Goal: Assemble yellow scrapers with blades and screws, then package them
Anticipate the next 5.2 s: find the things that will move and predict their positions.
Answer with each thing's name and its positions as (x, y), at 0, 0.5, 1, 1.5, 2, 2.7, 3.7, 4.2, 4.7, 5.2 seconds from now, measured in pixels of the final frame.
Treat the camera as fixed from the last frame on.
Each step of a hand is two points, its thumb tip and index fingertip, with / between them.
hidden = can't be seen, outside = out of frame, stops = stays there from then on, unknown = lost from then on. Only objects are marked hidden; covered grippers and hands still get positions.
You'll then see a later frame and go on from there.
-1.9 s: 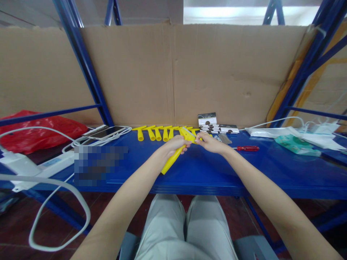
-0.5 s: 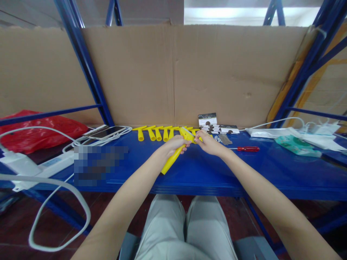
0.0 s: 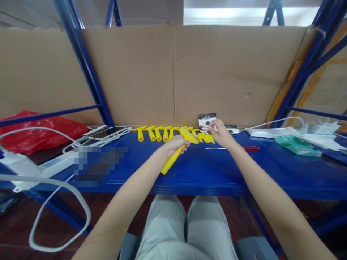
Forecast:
metal scraper blade: (190, 134) (191, 134) (190, 134) (200, 147) (202, 148) (199, 147) (201, 137) (198, 140) (197, 140) (196, 142)
yellow clamp plate: (189, 137) (189, 136) (190, 137) (191, 142) (192, 148) (192, 148) hidden hidden hidden hidden
left hand: (191, 143)/(189, 142) (191, 143)/(189, 142) (191, 143)/(189, 143) (190, 145)/(189, 145) (188, 138)/(188, 139) (186, 157)/(187, 143) (190, 151)/(187, 143) (191, 148)/(192, 138) (190, 148)/(192, 135) (191, 148)/(194, 133)
right hand: (209, 126)/(208, 128) (216, 139)/(214, 139) (219, 139)/(217, 143) (212, 142)/(211, 145) (203, 144)/(203, 146) (199, 150)/(199, 148) (203, 138)/(202, 139) (198, 143)/(204, 145) (196, 142)/(203, 146) (196, 145)/(201, 148)

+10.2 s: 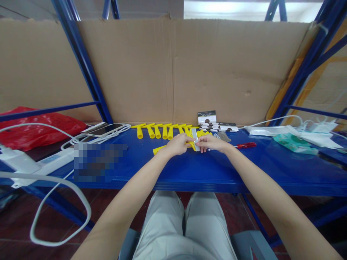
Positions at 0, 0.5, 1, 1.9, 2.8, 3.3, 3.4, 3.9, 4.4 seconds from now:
metal scraper blade: (196, 139) (195, 138) (194, 137) (187, 138) (189, 140) (194, 143) (194, 144) (195, 144) hidden
yellow clamp plate: hidden hidden (190, 146) (193, 148) (204, 132) (204, 130) (204, 131) (202, 139) (197, 143)
left hand: (189, 145)/(195, 141) (189, 143)/(195, 140) (188, 141)/(193, 138) (181, 143)/(186, 138) (183, 142)/(189, 139) (189, 147)/(193, 143) (189, 146)/(194, 142) (189, 148)/(192, 137) (191, 149)/(191, 140)
right hand: (193, 145)/(198, 147) (192, 143)/(198, 146) (193, 137)/(198, 143) (195, 149)/(193, 147) (208, 134)/(205, 134) (207, 126)/(204, 123) (205, 128)/(203, 124) (199, 137)/(201, 136) (195, 138)/(198, 140)

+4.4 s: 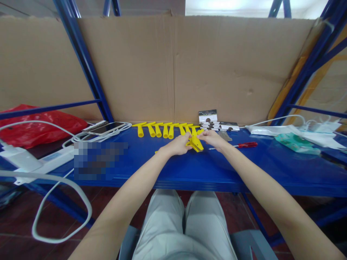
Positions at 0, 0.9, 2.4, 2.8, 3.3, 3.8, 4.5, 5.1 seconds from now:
yellow scraper handle: (177, 146) (178, 146) (176, 143) (168, 139) (171, 140) (172, 137) (173, 139) (178, 143)
metal scraper blade: hidden hidden hidden (186, 143) (188, 145) (189, 143) (196, 132) (198, 134)
yellow clamp plate: (197, 142) (197, 145) (193, 136) (185, 131) (188, 133) (189, 128) (191, 130) (197, 136)
left hand: (191, 148)/(191, 139) (191, 147)/(194, 143) (188, 138)/(190, 136) (179, 134)/(180, 130) (183, 136)/(184, 134) (183, 133)/(187, 129) (185, 135)/(188, 133) (191, 140)/(193, 137)
right hand: (196, 137)/(198, 140) (194, 140)/(199, 142) (194, 135)/(197, 138) (187, 145)/(183, 143) (189, 147)/(186, 149) (188, 147)/(186, 146) (197, 140)/(199, 141) (195, 134)/(199, 136)

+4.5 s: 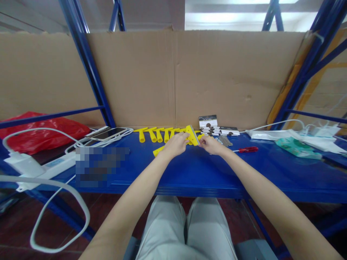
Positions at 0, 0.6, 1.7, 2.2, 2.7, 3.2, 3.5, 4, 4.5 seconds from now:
yellow clamp plate: (192, 135) (198, 141) (196, 141) (196, 142) (196, 142) (196, 143) (196, 142) stops
left hand: (186, 140)/(189, 138) (192, 145)/(194, 142) (191, 144)/(194, 140) (191, 145)/(194, 141) (190, 145)/(194, 141) (191, 146)/(194, 143) (191, 145)/(195, 141) (190, 144)/(194, 141) (189, 143)/(191, 140)
right hand: (198, 145)/(200, 146) (196, 139)/(200, 141) (196, 140)/(199, 143) (195, 142)/(196, 144) (195, 142)/(195, 144) (195, 143)/(196, 144) (195, 143)/(197, 138) (197, 139)/(198, 135) (195, 143)/(198, 143)

